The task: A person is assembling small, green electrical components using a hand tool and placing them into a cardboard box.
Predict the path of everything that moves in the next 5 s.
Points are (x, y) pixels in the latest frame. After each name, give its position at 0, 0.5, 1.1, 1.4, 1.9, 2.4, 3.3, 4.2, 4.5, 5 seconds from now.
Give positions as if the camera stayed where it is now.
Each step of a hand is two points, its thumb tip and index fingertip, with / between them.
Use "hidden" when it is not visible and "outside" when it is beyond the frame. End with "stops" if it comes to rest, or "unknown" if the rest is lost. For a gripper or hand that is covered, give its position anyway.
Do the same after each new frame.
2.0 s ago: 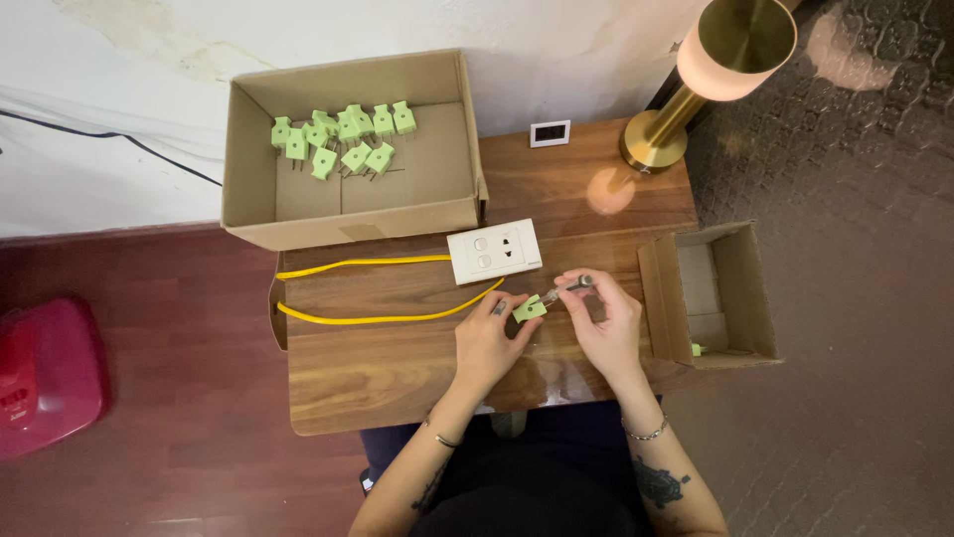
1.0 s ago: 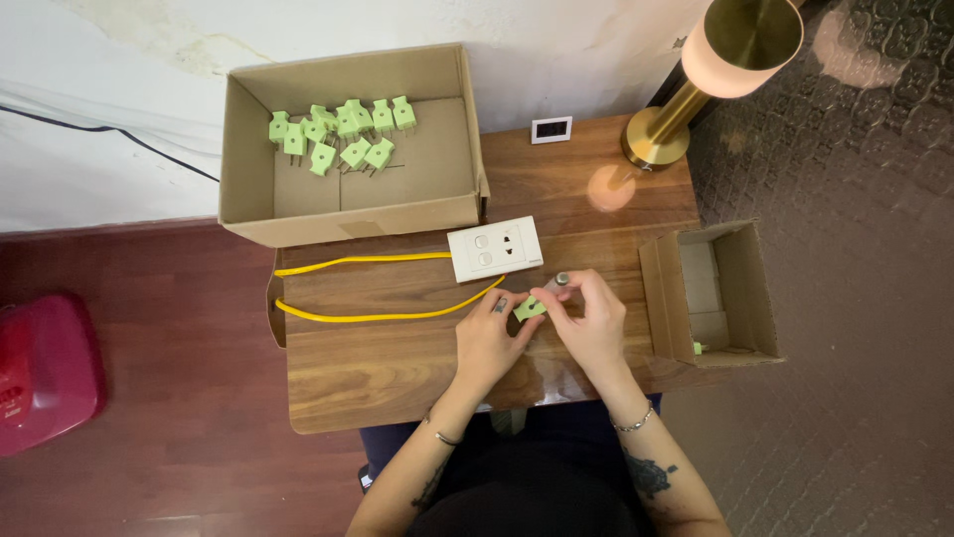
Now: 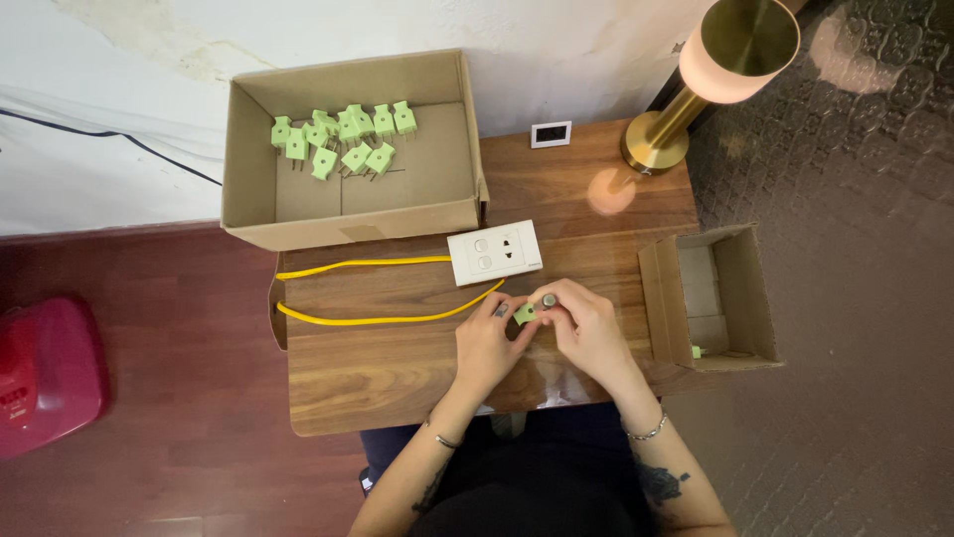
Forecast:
right hand: (538, 303)/(531, 305) (537, 305)/(542, 290) (531, 301)/(531, 298) (545, 305)/(525, 300) (521, 314)/(532, 298) (528, 319)/(531, 282) (523, 319)/(533, 303) (519, 320)/(527, 303) (538, 303)/(519, 290) (523, 316)/(535, 300)

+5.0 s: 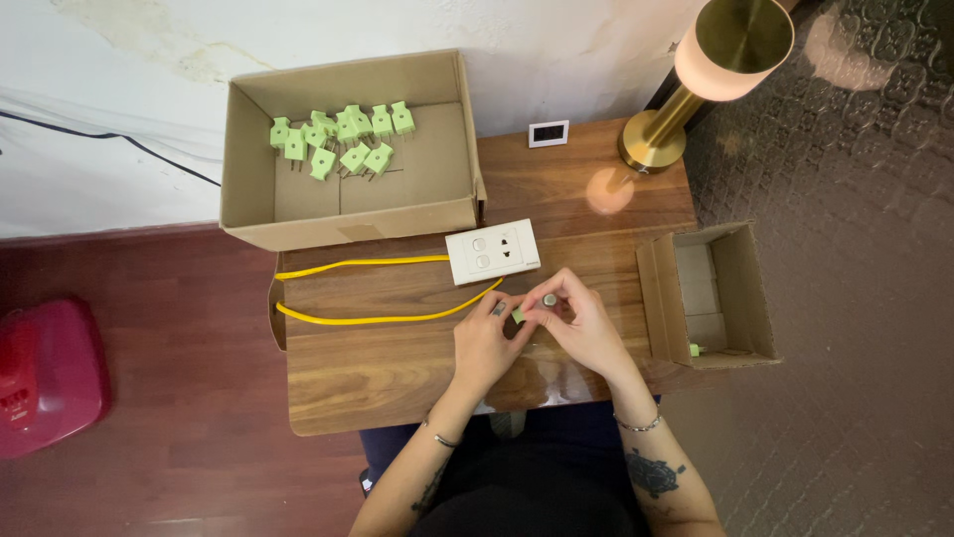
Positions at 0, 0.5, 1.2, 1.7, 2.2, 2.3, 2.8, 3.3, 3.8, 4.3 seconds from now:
right hand: (522, 313)/(533, 297) (531, 307)/(519, 275) (537, 303)/(516, 281) (521, 313)/(526, 298) (523, 314)/(520, 286) (517, 323)/(524, 294) (531, 308)/(517, 298) (512, 334)/(519, 297) (528, 315)/(517, 308) (520, 322)/(527, 305)

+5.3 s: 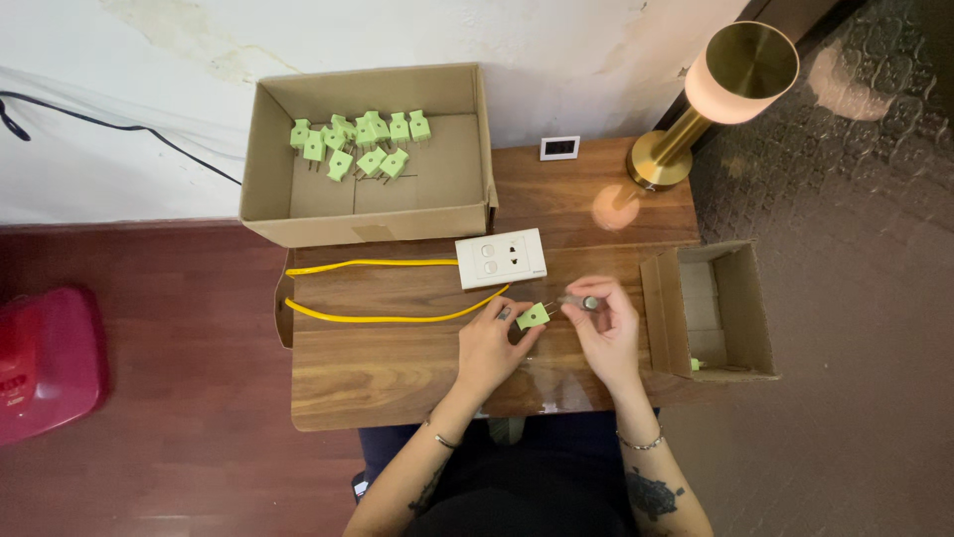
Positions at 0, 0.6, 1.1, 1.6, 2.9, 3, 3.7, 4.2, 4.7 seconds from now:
green plug body: (532, 316) (533, 316) (532, 314) (527, 337) (529, 329) stops
clear-handled screwdriver: (578, 301) (581, 275) stops
left hand: (540, 330)/(531, 309) (541, 328)/(530, 307) (539, 327)/(528, 306) (531, 351)/(525, 329) stops
right hand: (563, 301)/(573, 292) (581, 293)/(582, 288) (582, 294)/(580, 288) (582, 294)/(582, 288) (538, 342)/(536, 318) (538, 343)/(536, 317) (542, 339)/(538, 316) (555, 316)/(557, 294) (554, 312)/(551, 294)

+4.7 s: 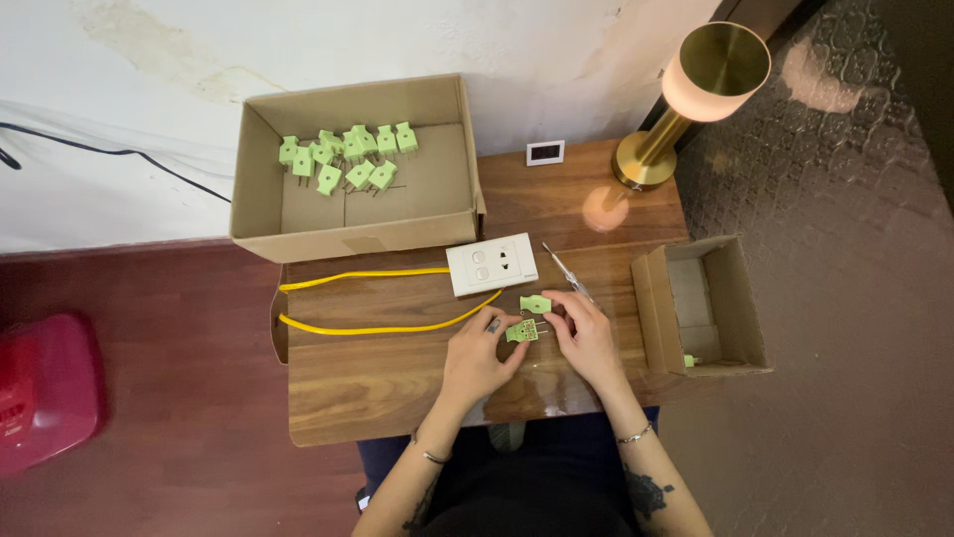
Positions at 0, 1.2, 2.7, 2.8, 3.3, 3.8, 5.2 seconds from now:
right hand: (546, 314)/(542, 296) (546, 314)/(537, 305) (551, 326)/(542, 323) (550, 324)/(543, 324) (548, 325)/(544, 325) (559, 317)/(556, 318) (547, 336)/(545, 333)

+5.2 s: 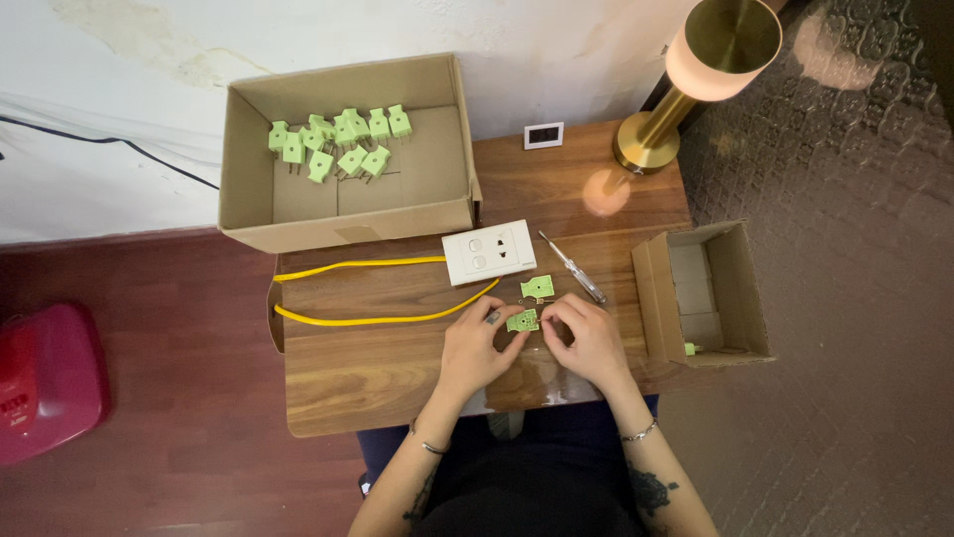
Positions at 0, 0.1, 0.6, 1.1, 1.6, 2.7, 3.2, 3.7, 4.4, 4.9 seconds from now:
left hand: (524, 335)/(522, 313) (523, 335)/(523, 313) (523, 335)/(522, 314) (523, 337)/(522, 314) (516, 330)/(516, 312) (492, 319)/(494, 318) (503, 335)/(507, 330) (502, 322)/(503, 323) stops

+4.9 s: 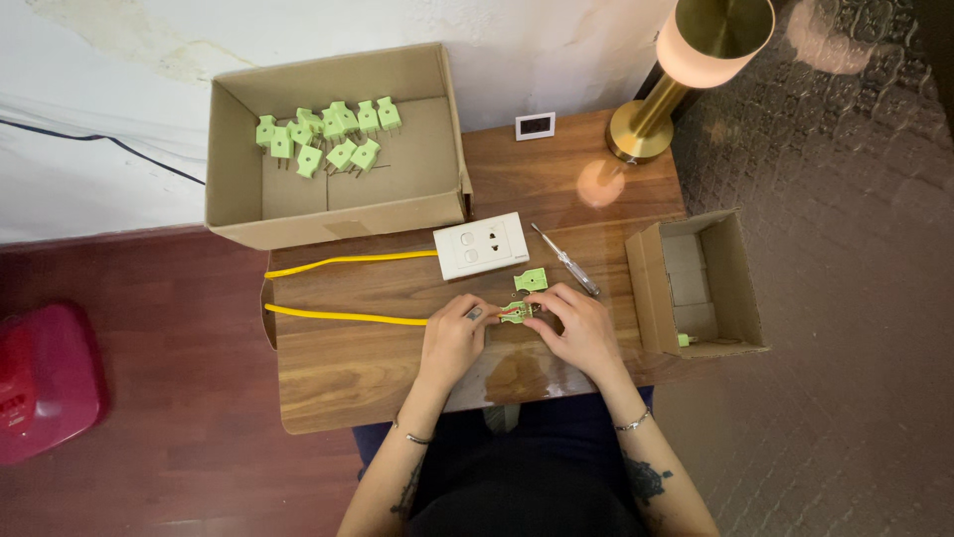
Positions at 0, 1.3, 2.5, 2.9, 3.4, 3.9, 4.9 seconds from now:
right hand: (526, 323)/(525, 304) (525, 321)/(525, 302) (543, 309)/(535, 307) (543, 307)/(539, 307) (533, 314)/(531, 314) (543, 314)/(530, 317) (529, 318)/(529, 315)

